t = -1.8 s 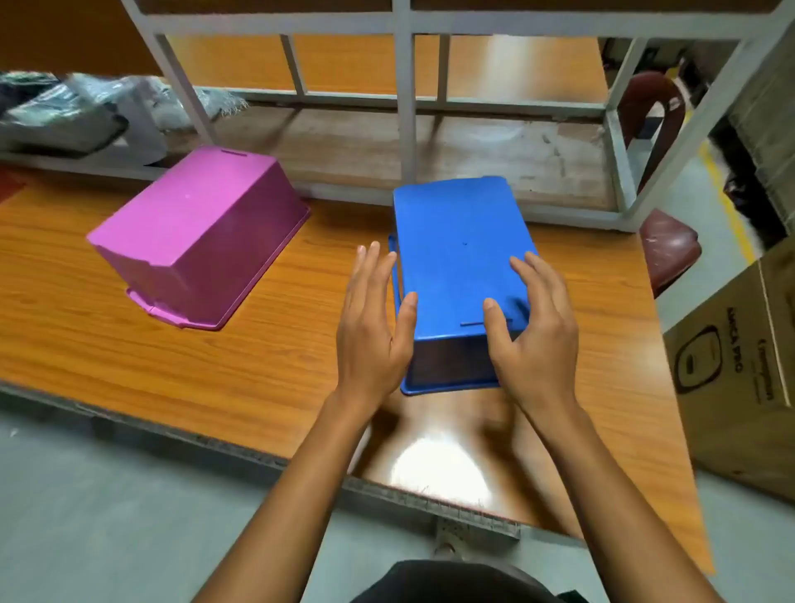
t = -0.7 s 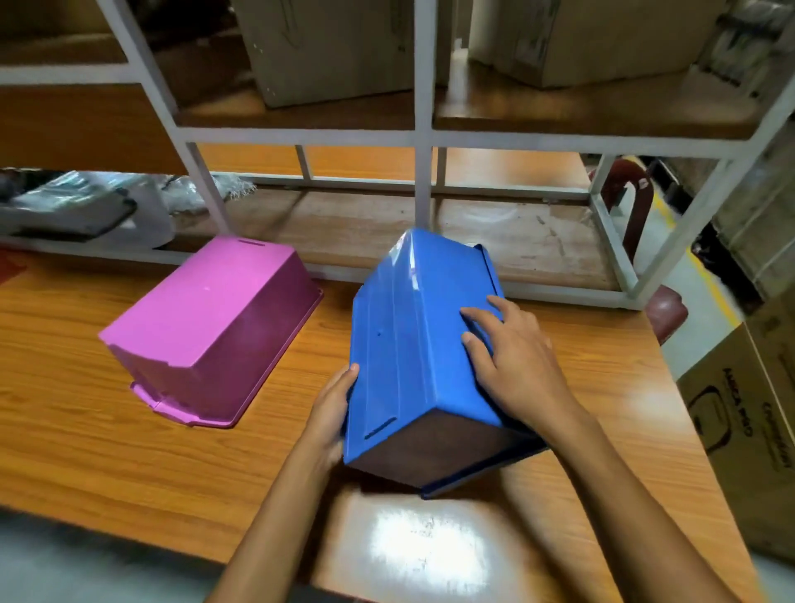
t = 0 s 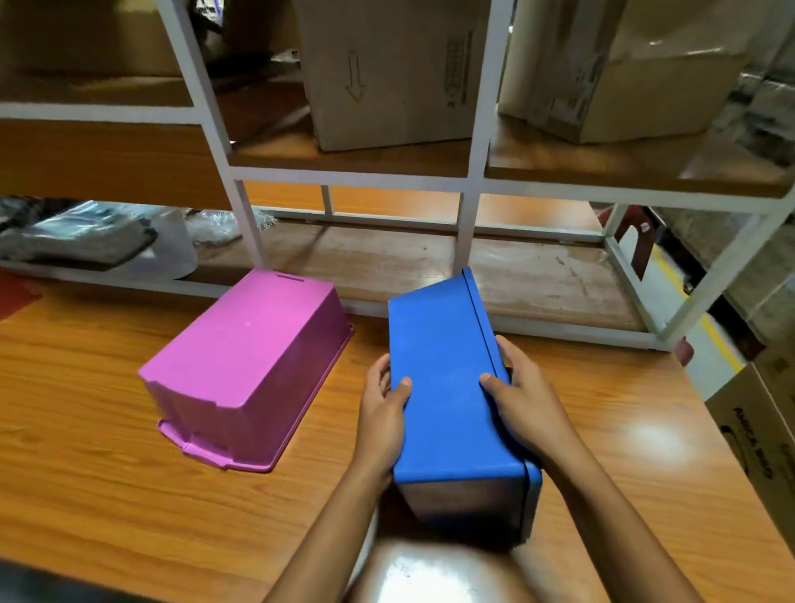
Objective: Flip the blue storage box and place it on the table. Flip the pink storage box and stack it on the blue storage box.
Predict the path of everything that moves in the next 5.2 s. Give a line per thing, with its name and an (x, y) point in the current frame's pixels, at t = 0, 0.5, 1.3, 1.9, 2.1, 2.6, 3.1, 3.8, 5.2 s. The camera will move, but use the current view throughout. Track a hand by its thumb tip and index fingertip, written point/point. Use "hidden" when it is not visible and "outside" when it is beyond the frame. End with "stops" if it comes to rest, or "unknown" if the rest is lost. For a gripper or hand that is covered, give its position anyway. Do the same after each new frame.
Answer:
blue storage box: (457, 404) (408, 399) (410, 406) (564, 395) (611, 403) (629, 419) (619, 405) (624, 366) (624, 366)
left hand: (407, 385)/(401, 356) (366, 370)/(371, 324) (326, 368)/(344, 373) (506, 363)/(543, 363) (577, 370)/(607, 376) (645, 394)/(656, 376) (647, 378)/(652, 362) (643, 420)/(609, 378) (153, 437)/(136, 400)
right hand: (483, 377)/(470, 338) (403, 398)/(413, 382) (454, 385)/(466, 367) (703, 384)/(684, 361) (787, 394)/(760, 365) outside/(793, 381) (774, 397)/(772, 360) (750, 437)/(747, 388) (219, 437)/(242, 387)

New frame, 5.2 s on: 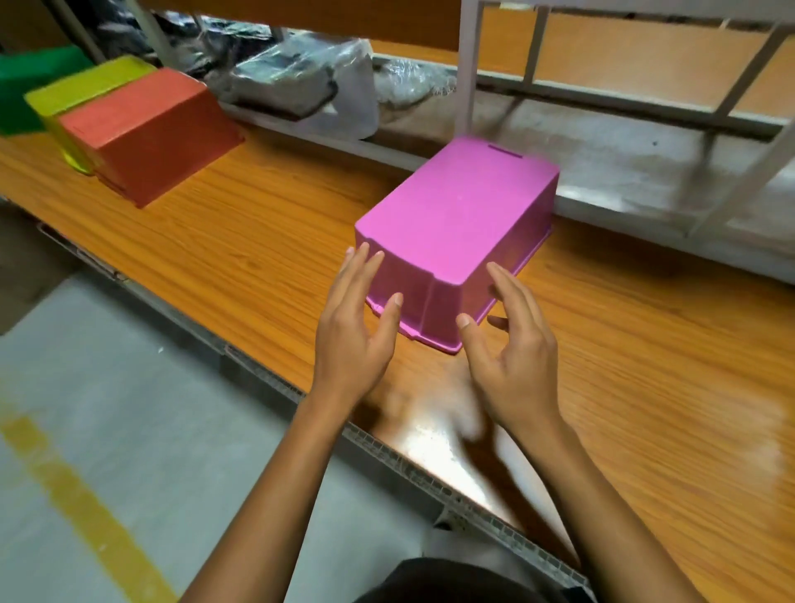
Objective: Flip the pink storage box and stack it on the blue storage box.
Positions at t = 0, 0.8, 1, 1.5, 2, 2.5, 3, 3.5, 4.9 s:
pink storage box: (457, 236) (450, 249) (450, 249) (459, 236) (419, 225) (382, 218) (343, 213) (331, 220) outside
left hand: (396, 294)/(380, 253) (423, 179)/(410, 148) (421, 189)/(418, 166) (401, 196)/(409, 200) (378, 146)/(385, 126) (341, 156)/(361, 157) (273, 168)/(290, 155) (262, 185)/(277, 181) outside/(756, 593)
right hand: (467, 313)/(490, 266) (461, 221)/(522, 203) (458, 218)/(496, 219) (469, 160)/(483, 143) (435, 170)/(467, 169) (389, 151)/(398, 153) (371, 217)/(392, 207) (368, 222)/(382, 209) outside

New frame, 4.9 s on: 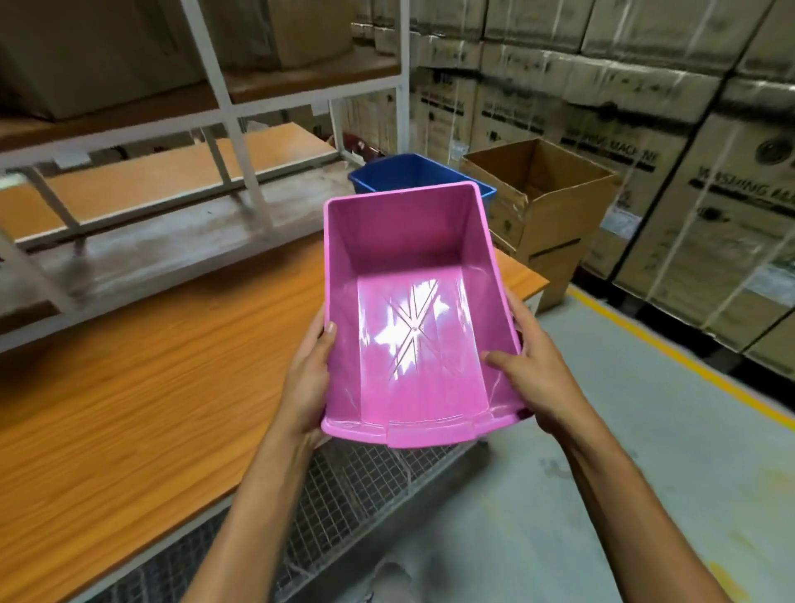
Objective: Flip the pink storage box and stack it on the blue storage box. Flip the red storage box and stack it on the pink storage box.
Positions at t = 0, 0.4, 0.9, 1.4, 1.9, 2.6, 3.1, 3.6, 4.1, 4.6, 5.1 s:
pink storage box: (416, 317) (454, 211) (448, 117) (443, 118) (438, 164) (439, 168) (439, 168) hidden hidden hidden hidden
left hand: (336, 323)/(338, 296) (387, 220)/(387, 198) (398, 123)/(395, 112) (409, 114)/(404, 108) (407, 172)/(405, 173) (415, 155)/(386, 150) (413, 229)/(376, 221) (287, 437)/(222, 445) outside outside unknown
right hand: (481, 357)/(494, 284) (512, 247)/(521, 183) (492, 130)/(489, 91) (472, 118)/(463, 95) (460, 156)/(456, 152) (454, 146)/(447, 134) (444, 208)/(427, 200) (334, 379)/(303, 356) outside/(44, 582) outside unknown

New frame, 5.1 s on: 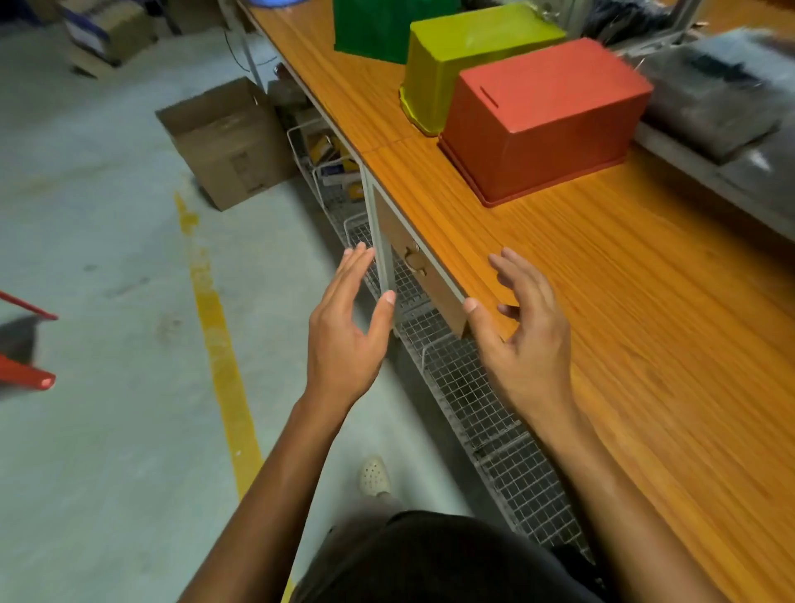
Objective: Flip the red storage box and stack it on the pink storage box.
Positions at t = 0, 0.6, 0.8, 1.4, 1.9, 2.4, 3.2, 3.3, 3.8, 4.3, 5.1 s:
red storage box: (540, 121) (540, 121) (540, 121) (540, 121) (541, 136) (585, 144) (579, 147) (568, 134) (555, 146) (550, 152) (561, 253)
left hand: (386, 291)/(370, 248) (426, 115)/(424, 91) (462, 82)/(464, 55) (525, 46)/(536, 25) (542, 70)/(549, 77) (553, 90)/(564, 107) (583, 63)/(599, 39) (596, 36)/(615, 24) (529, 67)/(558, 52) (523, 73)/(529, 79) (525, 152)/(567, 152)
right hand: (473, 296)/(492, 254) (482, 139)/(508, 116) (514, 110)/(542, 90) (550, 94)/(601, 85) (555, 91)/(582, 99) (630, 27)/(653, 34) (625, 74)/(636, 65) (616, 51)/(622, 39) (573, 149)/(621, 124) (600, 126)/(607, 143) (531, 242)/(574, 262)

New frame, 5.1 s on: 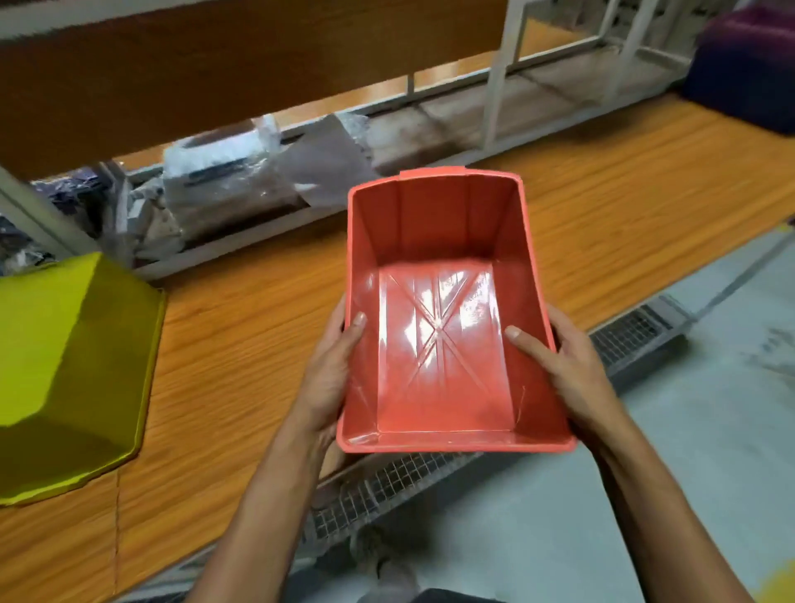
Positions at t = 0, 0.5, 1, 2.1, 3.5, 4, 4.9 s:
red storage box: (445, 317) (752, 391) outside outside outside outside outside
left hand: (370, 316)/(367, 283) (647, 343)/(650, 331) (792, 269)/(794, 257) outside outside outside outside
right hand: (507, 329)/(504, 304) outside outside outside outside outside outside

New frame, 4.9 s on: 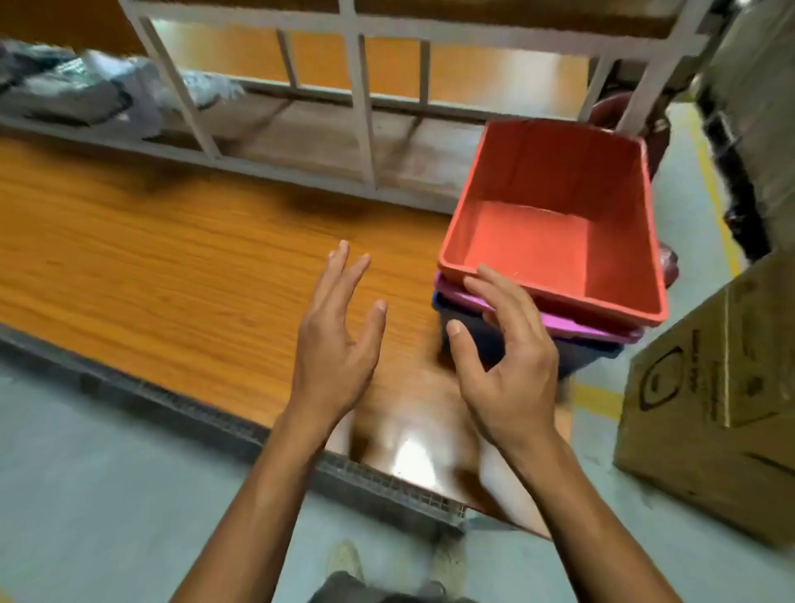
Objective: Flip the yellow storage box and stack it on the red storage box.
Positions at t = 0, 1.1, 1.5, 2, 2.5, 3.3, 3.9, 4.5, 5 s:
left hand: (383, 301)/(369, 255) outside outside outside outside outside outside outside outside
right hand: (457, 320)/(468, 280) outside outside outside outside outside outside outside outside

